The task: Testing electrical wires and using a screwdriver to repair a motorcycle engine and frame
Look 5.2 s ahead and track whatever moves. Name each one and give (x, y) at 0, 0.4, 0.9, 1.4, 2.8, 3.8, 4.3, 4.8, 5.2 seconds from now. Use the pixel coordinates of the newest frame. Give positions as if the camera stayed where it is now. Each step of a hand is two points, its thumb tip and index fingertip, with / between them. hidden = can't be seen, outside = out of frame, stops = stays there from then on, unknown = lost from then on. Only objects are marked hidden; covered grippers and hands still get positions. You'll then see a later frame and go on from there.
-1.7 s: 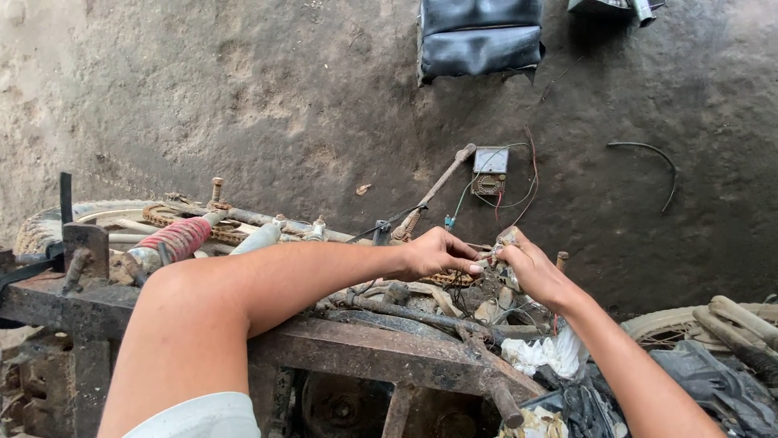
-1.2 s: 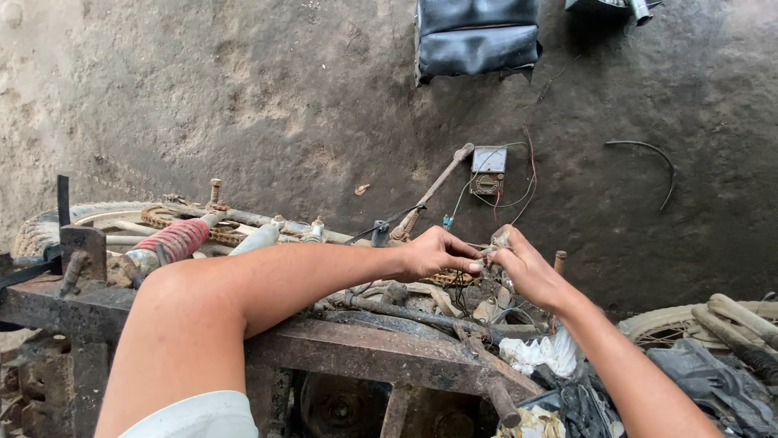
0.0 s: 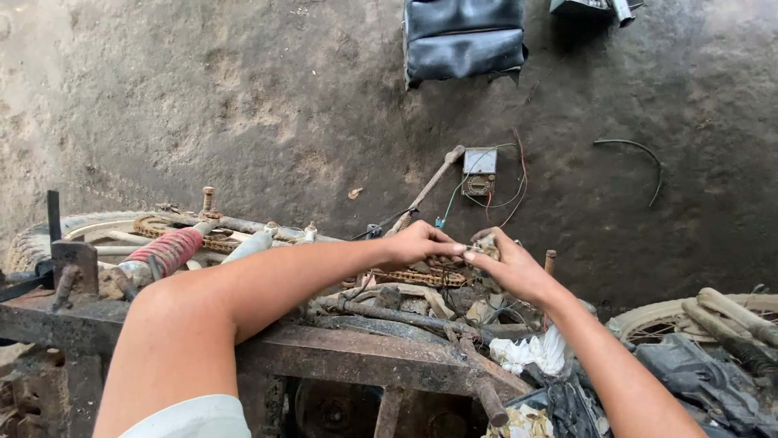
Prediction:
tape-wrapped wire bundle: (484, 248) (463, 235) (450, 246) (592, 367) hidden hidden hidden hidden hidden
black ignition cable: hidden hidden hidden hidden hidden hidden hidden (578, 372) (584, 389)
left hand: (461, 254)/(460, 250) (454, 229)/(443, 233) (429, 216)/(417, 222) (454, 344)/(449, 325) (440, 321)/(399, 313) (429, 298)/(387, 304) (442, 311)/(395, 319) (435, 301)/(389, 328) (422, 285)/(380, 313)
right hand: (467, 264)/(473, 247) (463, 264)/(481, 230) (477, 250)/(483, 230) (486, 399)/(480, 364) (380, 366)/(383, 368) (392, 373)/(385, 377) (389, 374)/(388, 370) (571, 374)/(569, 372) (569, 391)/(568, 391)

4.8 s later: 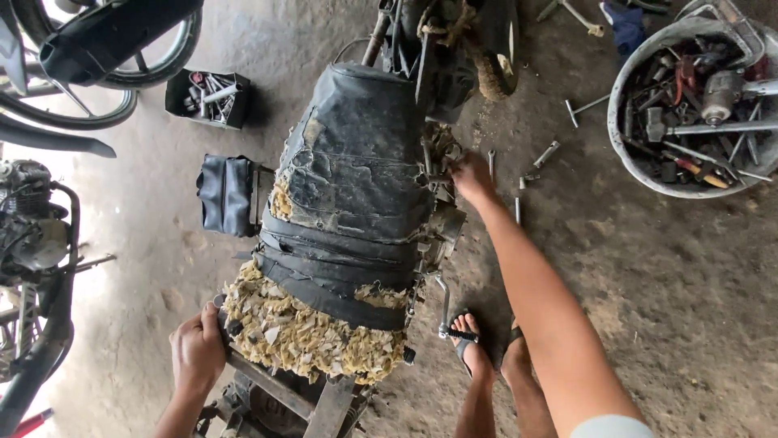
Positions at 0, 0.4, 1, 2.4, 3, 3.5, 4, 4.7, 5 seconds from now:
left hand: (209, 306)/(218, 343) (209, 309)/(219, 343) (211, 308)/(219, 345) (236, 331)/(225, 333) (223, 336)/(219, 342) (231, 331)/(224, 332) (231, 336)/(219, 332) (234, 327)/(224, 325) (229, 330)/(221, 331)
right hand: (450, 160)/(459, 158) (463, 166)/(463, 166) (455, 193)/(462, 186) (446, 183)/(459, 182) stops

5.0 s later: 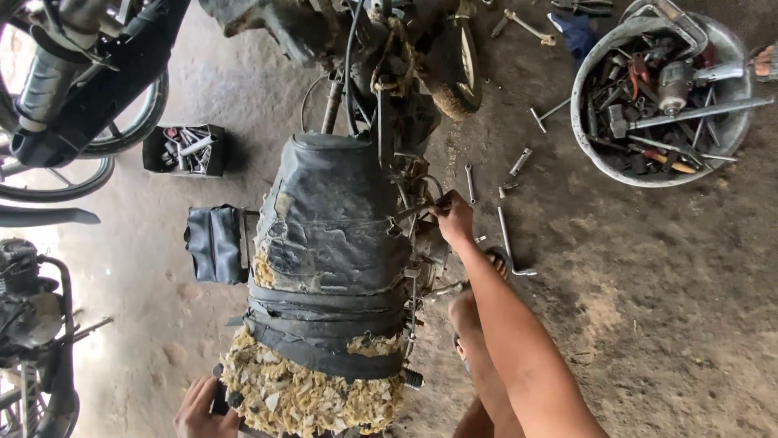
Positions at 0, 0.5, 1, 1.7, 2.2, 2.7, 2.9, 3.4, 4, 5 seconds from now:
spark plug cap: (507, 190) (507, 190) (507, 190) (507, 190) (507, 190) (507, 190) (507, 190) (507, 190) (502, 188) (446, 274)
left hand: (234, 394)/(226, 396) (235, 388)/(228, 388) (228, 395)/(213, 362) outside unknown
right hand: (430, 208)/(439, 202) (429, 209)/(439, 204) (433, 215)/(439, 211) (543, 324)/(550, 333) (542, 282)/(544, 285) (507, 246)/(511, 244) (485, 239)/(486, 234) (481, 209)/(481, 209) (502, 182)/(512, 186) (443, 225)/(444, 229)

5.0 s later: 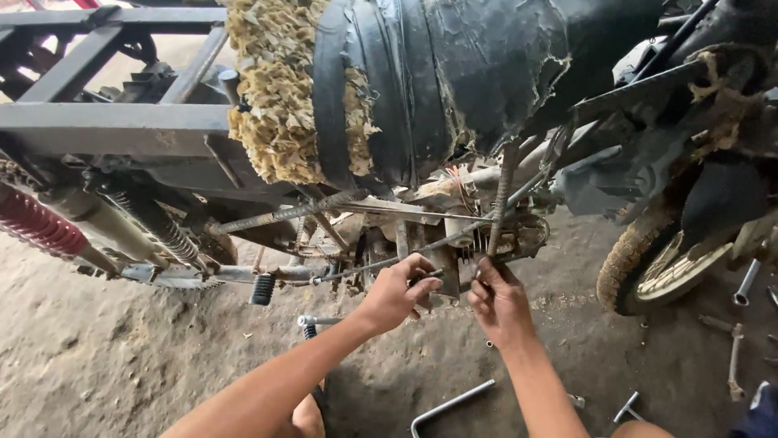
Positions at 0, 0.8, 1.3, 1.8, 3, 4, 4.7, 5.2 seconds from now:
spark plug cap: (425, 276) (440, 289) (454, 284) (468, 281) (467, 283) (469, 288) stops
left hand: (440, 283)/(436, 277) (453, 288)/(457, 286) (462, 292)/(460, 282) (463, 292)/(453, 292) (463, 286)/(461, 291) (468, 291)/(464, 293) (467, 293)/(460, 291) (467, 292)/(459, 297)
right hand: (486, 263)/(479, 269) (480, 271)/(484, 274) (480, 273)/(484, 281) (484, 273)/(480, 291) stops

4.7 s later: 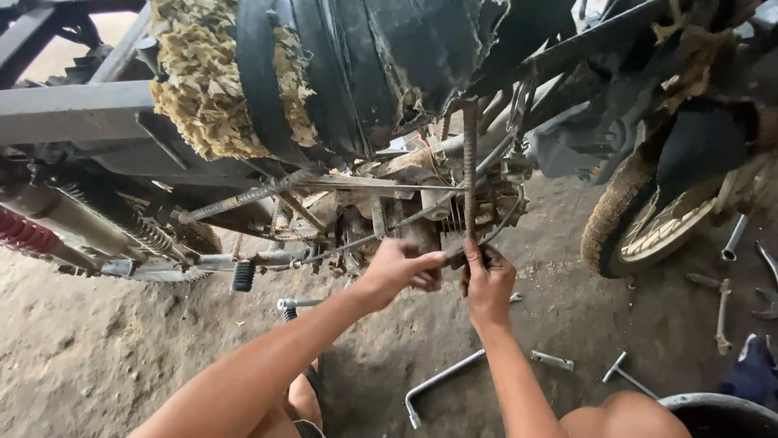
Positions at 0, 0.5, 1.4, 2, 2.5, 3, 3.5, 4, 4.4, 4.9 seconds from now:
spark plug cap: (445, 260) (442, 264) (439, 259) (440, 260) (436, 273) (443, 263) (435, 265) (434, 273) stops
left hand: (444, 265)/(438, 264) (443, 264)/(436, 270) (434, 252)/(432, 280) (431, 278)/(423, 263) (437, 274)/(438, 273) (439, 298)/(442, 302) (438, 282)/(429, 275) (435, 272)/(441, 276) (435, 274)/(442, 281) (436, 272)/(445, 286)
right hand: (471, 241)/(462, 265) (466, 238)/(458, 266) (468, 239)/(459, 261) (468, 240)/(458, 265) (468, 238)/(460, 261) (467, 238)/(459, 264) (464, 241)/(459, 268) (456, 255)/(460, 254) (457, 258)/(455, 250) (465, 255)/(461, 268)

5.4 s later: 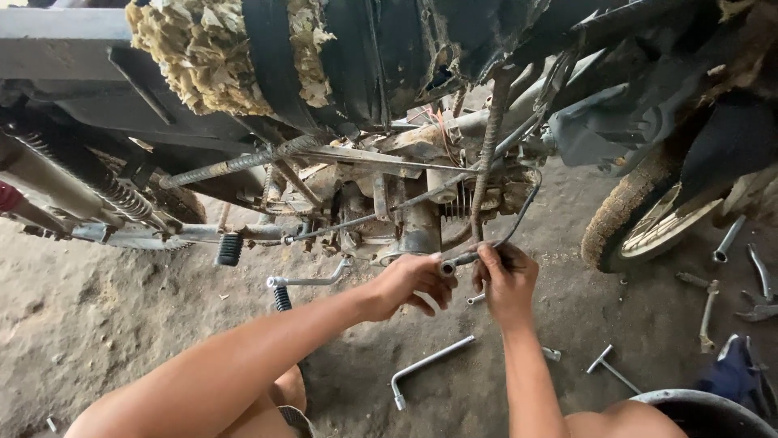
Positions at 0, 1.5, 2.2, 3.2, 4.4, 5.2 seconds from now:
left hand: (443, 253)/(453, 287) (462, 274)/(457, 252) (447, 267)/(444, 257) (467, 289)/(459, 261) (457, 266)/(451, 264) (457, 260)/(446, 268)
right hand: (481, 245)/(471, 255) (487, 248)/(486, 262) (492, 240)/(475, 252) (506, 242)/(482, 261) (445, 263)/(446, 256) (447, 260)/(448, 250)

